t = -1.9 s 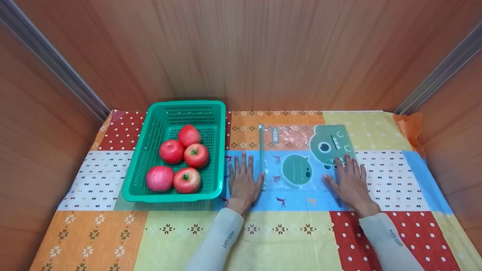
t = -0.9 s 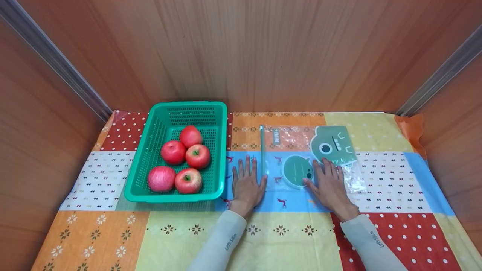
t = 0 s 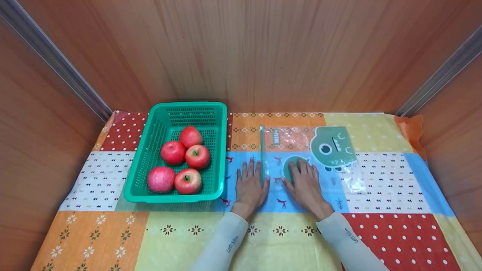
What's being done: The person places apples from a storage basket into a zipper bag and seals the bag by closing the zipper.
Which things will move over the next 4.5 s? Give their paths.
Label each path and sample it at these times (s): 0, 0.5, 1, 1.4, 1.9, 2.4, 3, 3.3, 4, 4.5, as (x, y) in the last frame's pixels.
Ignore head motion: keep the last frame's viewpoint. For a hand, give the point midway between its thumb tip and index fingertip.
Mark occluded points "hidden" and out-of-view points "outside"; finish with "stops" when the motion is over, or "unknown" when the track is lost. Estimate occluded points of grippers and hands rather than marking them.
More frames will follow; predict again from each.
left hand: (260, 169) (259, 167) (257, 165) (255, 164) (254, 161) (253, 161) (261, 168) (263, 170) (264, 172) (269, 173)
right hand: (283, 170) (275, 170) (268, 172) (264, 174) (264, 177) (264, 179) (269, 180) (270, 181) (274, 180) (273, 173)

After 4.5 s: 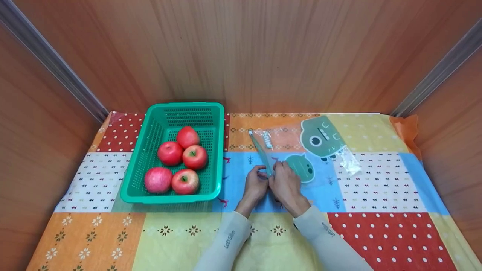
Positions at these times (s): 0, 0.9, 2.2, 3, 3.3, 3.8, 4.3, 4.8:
clear zipper bag with green dinosaur print: (308, 154) (310, 157) (310, 161) (308, 163) stops
left hand: (267, 173) (264, 172) (259, 172) (252, 172) stops
right hand: (270, 174) (272, 165) (285, 160) (292, 154) (299, 151) (288, 155) (286, 158) (285, 159)

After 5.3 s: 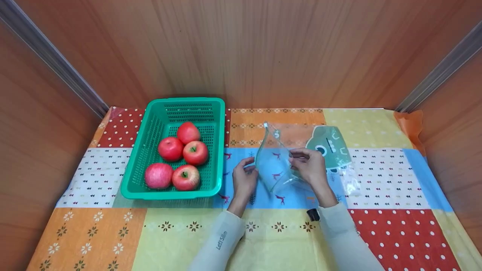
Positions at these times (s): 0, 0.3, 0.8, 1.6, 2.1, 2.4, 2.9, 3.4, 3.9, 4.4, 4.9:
left hand: (252, 164) (254, 162) (257, 158) (232, 148) (217, 147) (207, 149) (196, 152) (188, 159) (183, 170) (181, 176) (182, 176)

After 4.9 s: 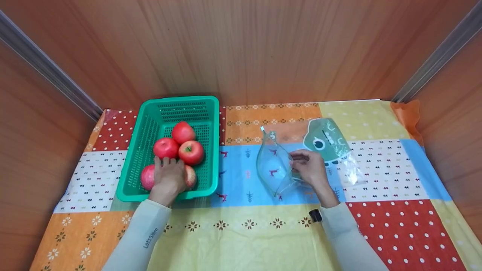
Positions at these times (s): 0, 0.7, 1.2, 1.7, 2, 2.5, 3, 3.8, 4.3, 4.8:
red-yellow apple: (183, 178) (183, 177) (182, 174) (183, 171) (184, 170) (187, 168) (194, 165) (208, 161) (223, 162) (240, 166)
left hand: (180, 176) (178, 176) (178, 171) (180, 169) (181, 168) (183, 166) (190, 163) (205, 158) (219, 158) (236, 164)

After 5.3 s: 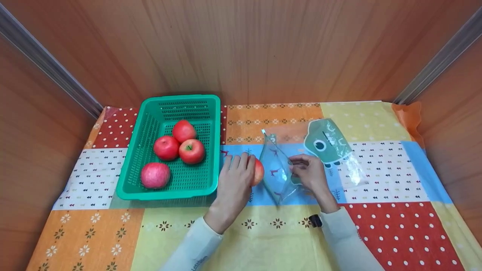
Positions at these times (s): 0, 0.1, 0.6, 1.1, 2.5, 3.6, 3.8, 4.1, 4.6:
red-yellow apple: (249, 172) (250, 172) (260, 175) (264, 177) (274, 173) (278, 167) stops
left hand: (247, 169) (248, 171) (257, 174) (262, 174) (272, 170) (278, 165) stops

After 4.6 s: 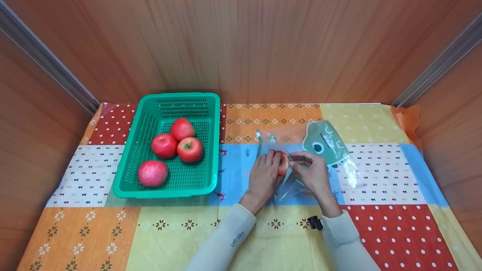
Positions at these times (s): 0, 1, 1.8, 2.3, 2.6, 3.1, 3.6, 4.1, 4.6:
left hand: (278, 165) (269, 166) (242, 156) (223, 154) (211, 154) (188, 156) (166, 161) (156, 165) (154, 171)

